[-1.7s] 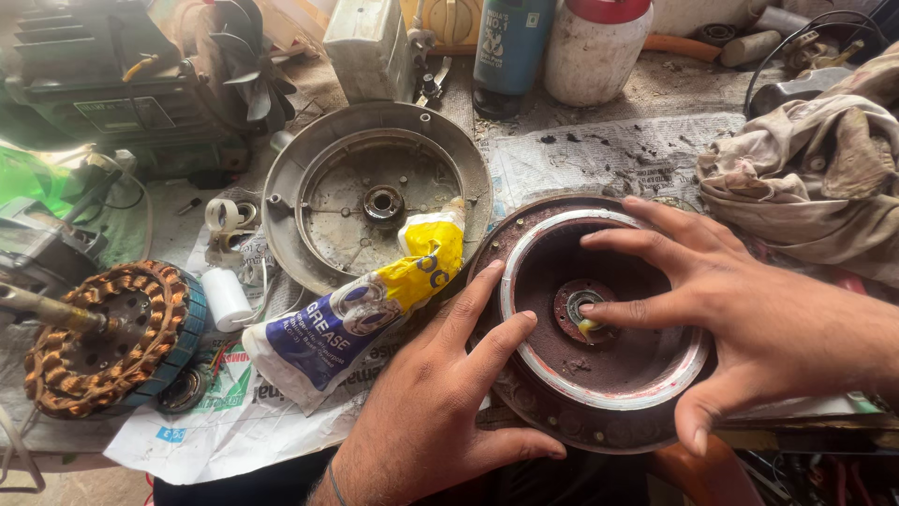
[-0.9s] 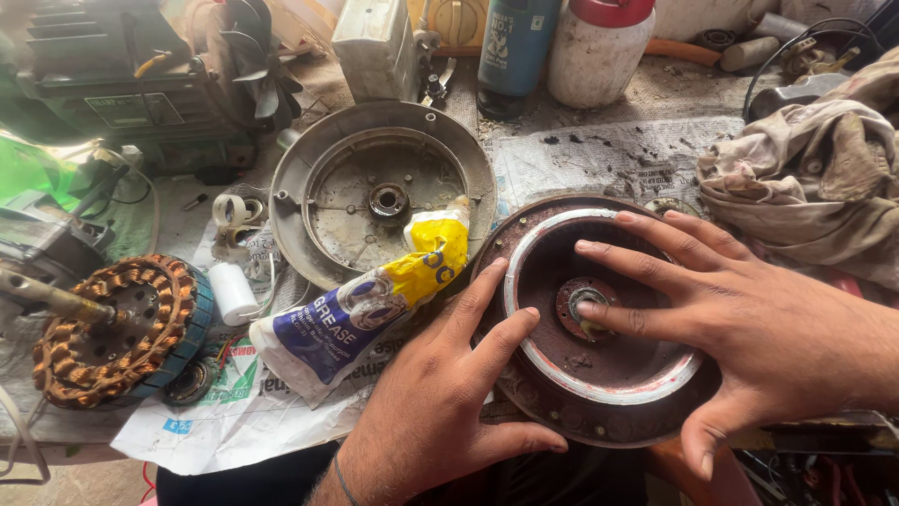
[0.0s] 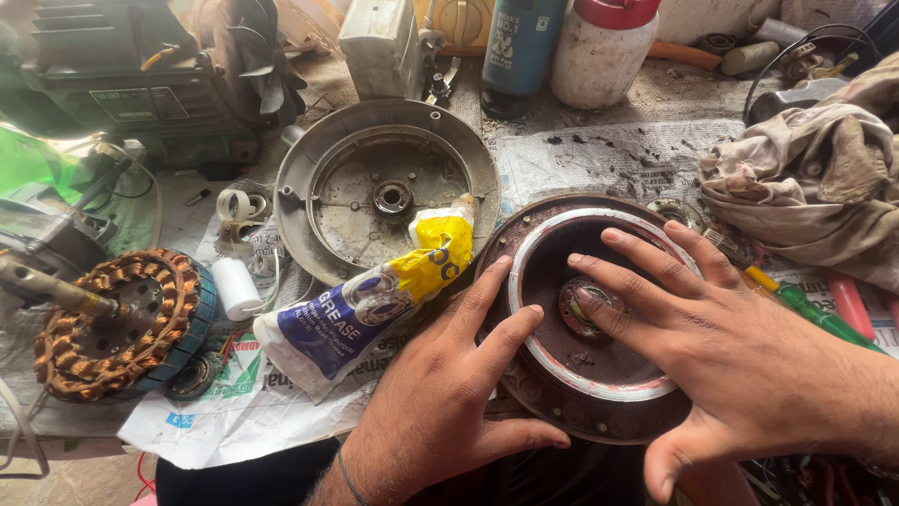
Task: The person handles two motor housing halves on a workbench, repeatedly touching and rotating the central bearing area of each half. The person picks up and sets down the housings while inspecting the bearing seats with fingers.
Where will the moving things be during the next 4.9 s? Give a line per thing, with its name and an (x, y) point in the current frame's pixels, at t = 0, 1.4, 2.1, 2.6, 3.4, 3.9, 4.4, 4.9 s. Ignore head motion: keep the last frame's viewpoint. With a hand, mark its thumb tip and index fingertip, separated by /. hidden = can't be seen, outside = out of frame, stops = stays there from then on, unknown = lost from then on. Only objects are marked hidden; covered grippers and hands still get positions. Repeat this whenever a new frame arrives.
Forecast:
left hand: (560, 449)/(535, 309) (562, 460)/(536, 312) (593, 469)/(572, 366) (591, 470)/(579, 378) (598, 467)/(588, 373) (564, 450)/(542, 326) (598, 462)/(549, 350) (541, 449)/(535, 339)
right hand: (654, 503)/(597, 298) outside/(596, 300) outside/(590, 293) outside/(592, 282) outside/(581, 311) (650, 490)/(587, 286) (709, 482)/(613, 301) outside/(599, 320)

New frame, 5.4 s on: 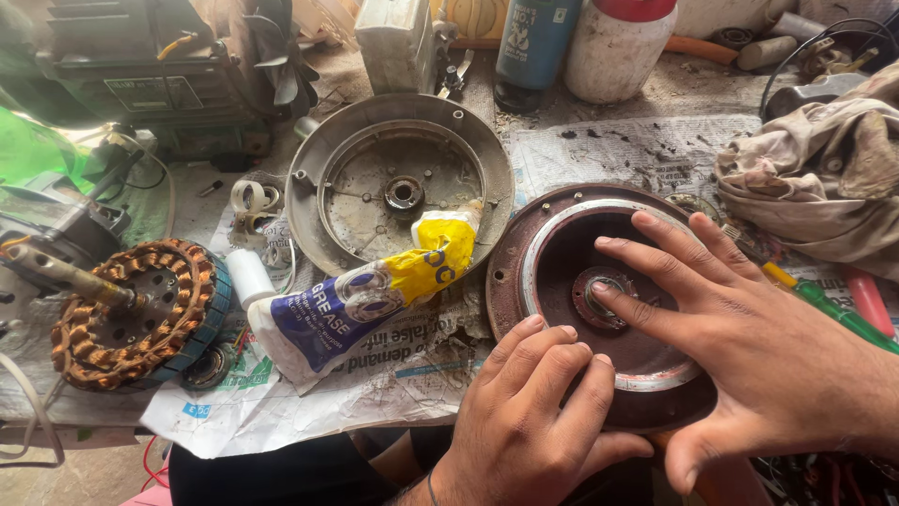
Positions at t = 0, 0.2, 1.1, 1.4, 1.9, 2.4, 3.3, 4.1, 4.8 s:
right hand: (676, 492)/(605, 291) (656, 491)/(608, 288) (666, 473)/(613, 287) (648, 490)/(610, 292) (680, 469)/(625, 276) (748, 486)/(620, 306) (666, 494)/(613, 287) (659, 482)/(613, 291) (677, 462)/(617, 270)

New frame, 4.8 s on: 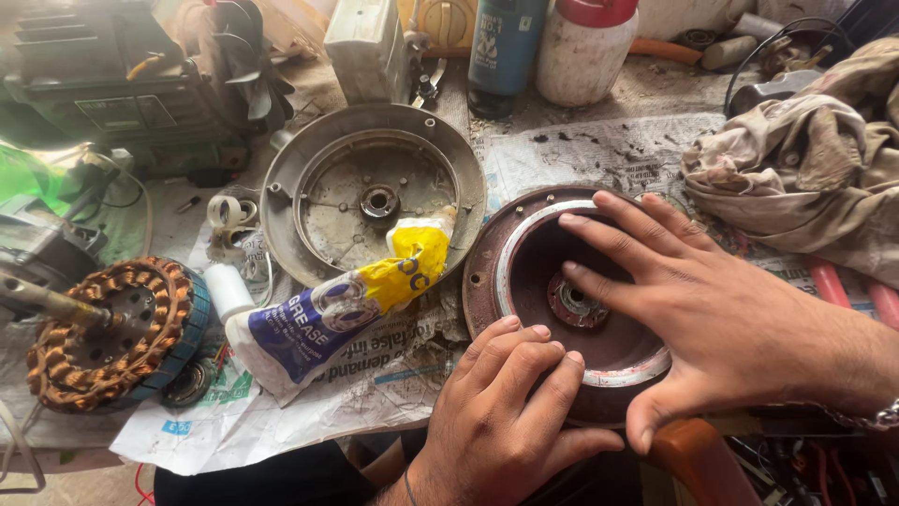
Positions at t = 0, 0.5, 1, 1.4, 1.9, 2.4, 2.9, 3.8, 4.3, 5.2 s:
left hand: (611, 445)/(576, 361) (612, 449)/(573, 364) (607, 447)/(572, 363) (608, 449)/(572, 363) (609, 451)/(573, 361) (615, 451)/(576, 364) (560, 444)/(539, 338) (644, 433)/(594, 340) (595, 433)/(557, 338) (588, 447)/(552, 346)
right hand: (638, 454)/(579, 270) (704, 444)/(598, 290) (741, 498)/(603, 335) (734, 500)/(596, 340) (672, 465)/(583, 322) (682, 419)/(611, 278) (844, 464)/(638, 297) (672, 475)/(588, 267) (615, 473)/(582, 284) (628, 469)/(568, 283)

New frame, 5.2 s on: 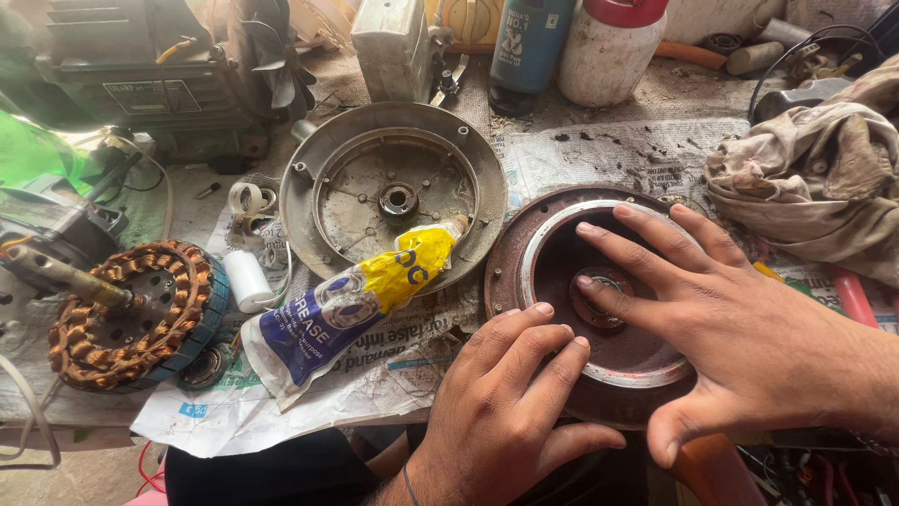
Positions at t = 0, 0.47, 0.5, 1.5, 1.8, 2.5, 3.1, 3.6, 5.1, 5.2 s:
right hand: (656, 469)/(597, 280) (696, 456)/(620, 282) (693, 445)/(623, 272) (767, 464)/(615, 320) (726, 474)/(609, 328) (724, 440)/(644, 295) (655, 413)/(613, 269) (698, 452)/(601, 292) (641, 473)/(600, 286) (672, 498)/(601, 305)

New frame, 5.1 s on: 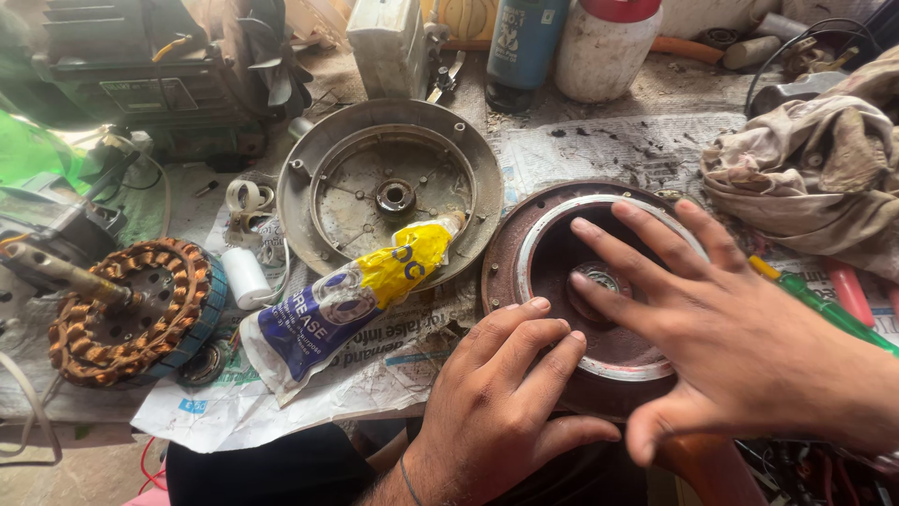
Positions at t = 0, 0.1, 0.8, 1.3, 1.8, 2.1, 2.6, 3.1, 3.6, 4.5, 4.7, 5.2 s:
maroon motor housing half with silver rim: (608, 299) (603, 300) (612, 301) (612, 301) (609, 300) (611, 300) (611, 300) (613, 300) (631, 298) stops
left hand: (605, 435)/(577, 336) (605, 435)/(573, 337) (611, 437)/(579, 341) (611, 439)/(578, 342) (610, 438)/(576, 340) (610, 438)/(580, 340) (611, 435)/(578, 340) (614, 437)/(580, 338) (616, 431)/(597, 333) (625, 433)/(599, 339) stops
right hand: (635, 462)/(594, 278) (664, 486)/(595, 297) (667, 458)/(641, 272) (654, 458)/(644, 260) (668, 440)/(634, 266) (658, 440)/(630, 258) (648, 425)/(626, 261) (764, 468)/(744, 254) (656, 469)/(748, 377) (669, 454)/(758, 388) (674, 457)/(749, 394) (730, 468)/(759, 397)

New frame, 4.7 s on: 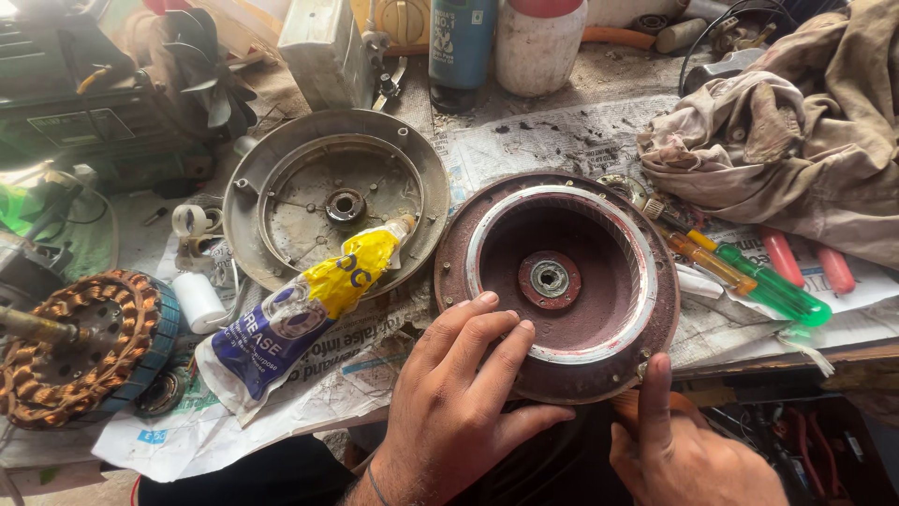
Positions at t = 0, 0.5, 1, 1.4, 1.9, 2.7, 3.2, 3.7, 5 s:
right hand: (628, 432)/(682, 363) (671, 435)/(689, 365) (669, 415)/(638, 355) (676, 412)/(645, 363) (660, 411)/(637, 362) (664, 431)/(658, 362) (631, 432)/(653, 363) (641, 461)/(641, 369) (754, 484)/(659, 363)

